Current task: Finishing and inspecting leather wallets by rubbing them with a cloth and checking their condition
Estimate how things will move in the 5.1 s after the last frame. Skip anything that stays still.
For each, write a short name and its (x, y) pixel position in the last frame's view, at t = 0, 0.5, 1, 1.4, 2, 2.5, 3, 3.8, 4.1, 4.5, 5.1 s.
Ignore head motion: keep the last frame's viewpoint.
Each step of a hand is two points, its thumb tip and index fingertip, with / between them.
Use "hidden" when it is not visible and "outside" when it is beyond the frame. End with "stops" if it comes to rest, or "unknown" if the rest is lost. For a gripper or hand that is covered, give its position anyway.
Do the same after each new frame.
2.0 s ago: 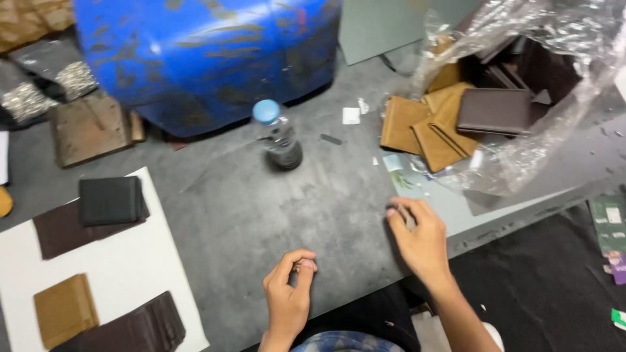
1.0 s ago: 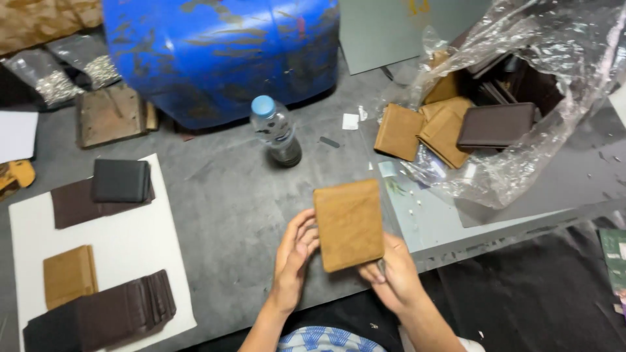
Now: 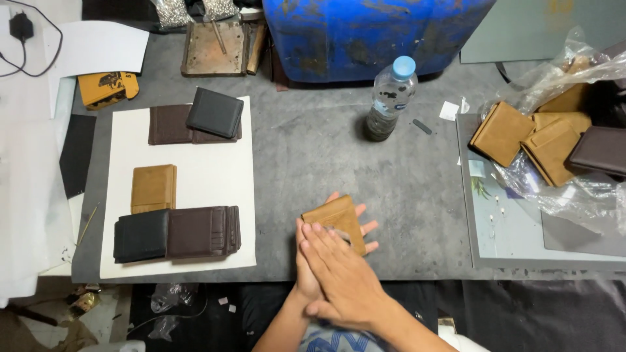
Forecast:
plain tan leather wallet: (335, 223) (329, 246) (339, 240) (310, 248) (295, 230) (335, 233) (314, 243) (331, 245) (327, 226) (317, 240) (283, 217)
small grey-beige cloth: (339, 236) (335, 227) (330, 220) (327, 213) (327, 251) (340, 266) (351, 279) (356, 196) (295, 233) (382, 211) (374, 206)
left hand: (299, 219)/(336, 192) (308, 236)/(342, 212) (317, 243)/(308, 205) (284, 225)/(321, 199) (257, 213)/(284, 190) (296, 224)/(307, 204) (296, 257)/(292, 209) (303, 232)/(362, 245) (289, 231)/(355, 229) (280, 217)/(304, 200) (244, 194)/(275, 181)
right hand: (308, 315)/(301, 242) (328, 250)/(348, 194) (336, 251)/(347, 226) (304, 293)/(321, 220) (354, 264)/(334, 255) (367, 229)/(351, 225) (360, 231)/(367, 262) (369, 201)/(361, 183) (312, 271)/(301, 237) (395, 215)/(390, 211) (396, 204)/(384, 197)

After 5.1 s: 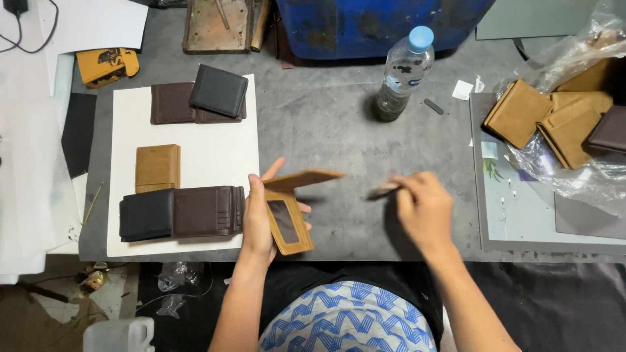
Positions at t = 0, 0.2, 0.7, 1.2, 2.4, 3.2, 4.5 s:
plain tan leather wallet: (291, 200) (312, 201) (294, 201) (334, 228) (260, 230) (268, 207) (332, 184)
small grey-beige cloth: (383, 190) (400, 177) (413, 176) (355, 185) (463, 197) (325, 253) (345, 191)
left hand: (251, 177)/(281, 164) (277, 178)/(306, 167) (257, 182)/(311, 186) (316, 200)/(357, 213) (208, 218)/(244, 197) (215, 196)/(255, 184) (303, 186)/(350, 180)
right hand: (406, 187)/(393, 181) (420, 187)/(411, 177) (436, 168)/(421, 164) (333, 243)/(318, 205) (451, 211)/(448, 185) (344, 247)/(321, 246) (326, 239)/(331, 196)

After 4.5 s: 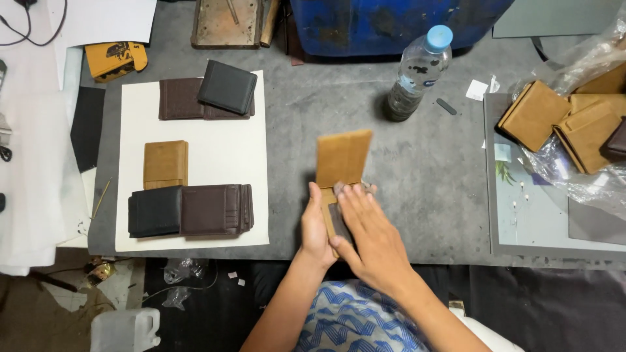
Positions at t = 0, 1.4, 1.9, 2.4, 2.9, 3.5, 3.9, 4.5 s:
plain tan leather wallet: (340, 181) (319, 199) (248, 219) (209, 212) (70, 100) (112, 83) (144, 88) (91, 72)
small grey-beige cloth: (354, 189) (366, 233) (293, 267) (289, 254) (268, 164) (246, 118) (230, 87) hidden
black leather wallet: (227, 87) (227, 87) (227, 87) (227, 87) (227, 87) (231, 79) (193, 68) (104, 102)
left hand: (311, 183)/(359, 177) (304, 209)/(316, 213) (254, 229)/(246, 198) (226, 218)/(202, 181) (69, 103)/(70, 93) (106, 95)/(112, 94) (143, 97)/(149, 91) (84, 96)/(94, 98)
right hand: (334, 237)/(340, 194) (339, 238)/(357, 193) (273, 266)/(278, 252) (284, 217)/(287, 205) (254, 148)/(258, 146) (241, 106)/(244, 61) (210, 104)/(201, 49) (197, 123)/(184, 71)

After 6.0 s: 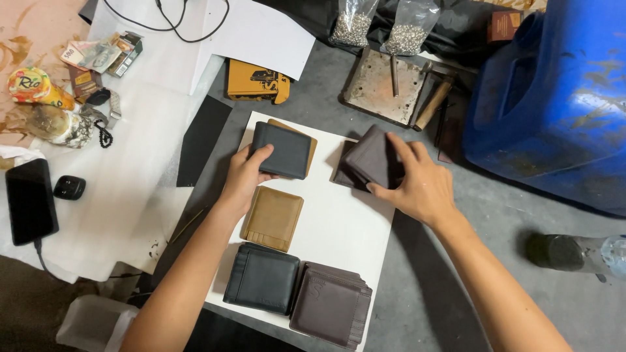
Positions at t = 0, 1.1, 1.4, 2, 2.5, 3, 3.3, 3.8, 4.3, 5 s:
plain tan leather wallet: (299, 145) (316, 139) (316, 139) (316, 139) (316, 139) (316, 139) (316, 139) (285, 156) (269, 145) (269, 145)
small grey-beige cloth: hidden hidden hidden (399, 211) (408, 212) hidden hidden hidden (442, 271) outside
black leather wallet: (281, 151) (283, 160) (283, 160) (291, 161) (292, 149) (335, 165) (330, 163) stops
dark brown leather wallet: (375, 156) (372, 166) (369, 167) (368, 168) (368, 168) (381, 171) stops
left hand: (273, 143)/(272, 148) (349, 157)/(342, 147) (345, 163)/(341, 153) (290, 190)/(299, 136) (286, 172)/(302, 122) (327, 187)/(347, 144) (310, 193)/(329, 126) (281, 181)/(298, 134) (332, 168)/(335, 137) (482, 343)/outside
right hand: (374, 191)/(390, 134) (395, 174)/(406, 168) (390, 181)/(398, 167) (404, 188)/(408, 174) (413, 190)/(417, 173) (374, 205)/(393, 155) (387, 202)/(398, 150) (391, 205)/(399, 152) (453, 255)/(442, 244) outside

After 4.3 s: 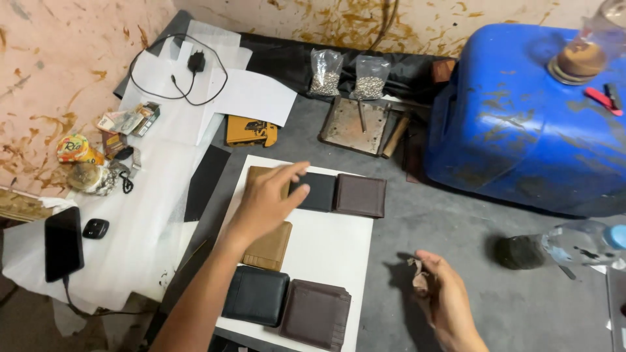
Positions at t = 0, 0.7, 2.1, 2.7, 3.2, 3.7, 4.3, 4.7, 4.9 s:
small grey-beige cloth: (421, 279) outside outside outside outside outside (485, 339) outside outside
tan wallet with outer card slots: hidden outside outside (505, 342) outside outside outside outside outside
left hand: (305, 188)/(308, 165) (462, 343)/outside (490, 334)/(500, 326) outside/(451, 325) (440, 341)/(477, 339) (419, 344)/(435, 321) (427, 349)/(453, 329) (434, 342)/(459, 319) (424, 333)/(445, 308)
right hand: (428, 263)/(418, 254) outside outside/(557, 316) outside/(500, 331) outside/(487, 328) outside outside/(476, 333) outside outside

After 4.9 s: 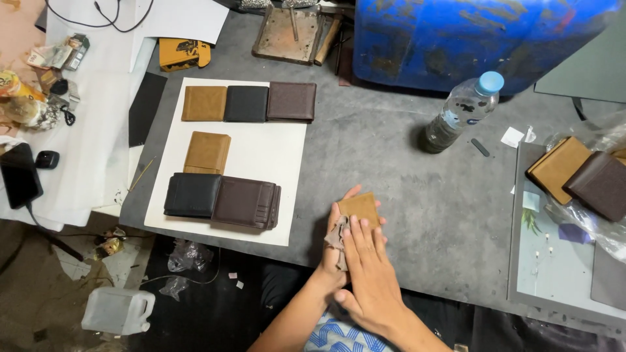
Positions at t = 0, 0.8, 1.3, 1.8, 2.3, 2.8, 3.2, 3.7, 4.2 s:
small grey-beige cloth: (338, 238) (336, 258) (383, 237) (382, 284) (385, 291) (398, 174) (356, 210) (353, 193) (398, 184)
tan wallet with outer card slots: (359, 220) (347, 213) (368, 232) (361, 234) (357, 224) (362, 198) (360, 159) (361, 153) (344, 156)
left hand: (335, 203)/(361, 187) (314, 197)/(341, 177) (372, 236)/(359, 193) (320, 247)/(320, 195) (308, 210)/(351, 193) (342, 192)/(359, 169) (339, 152)/(353, 135) (333, 149)/(358, 131) (304, 144)/(321, 131)
right hand: (336, 296)/(344, 230) (350, 277)/(337, 251) (401, 240)/(389, 219) (391, 255)/(394, 252) (396, 257)/(380, 247) (400, 174)/(410, 163) (354, 213)/(353, 218) (350, 204)/(346, 199) (395, 203)/(388, 188)

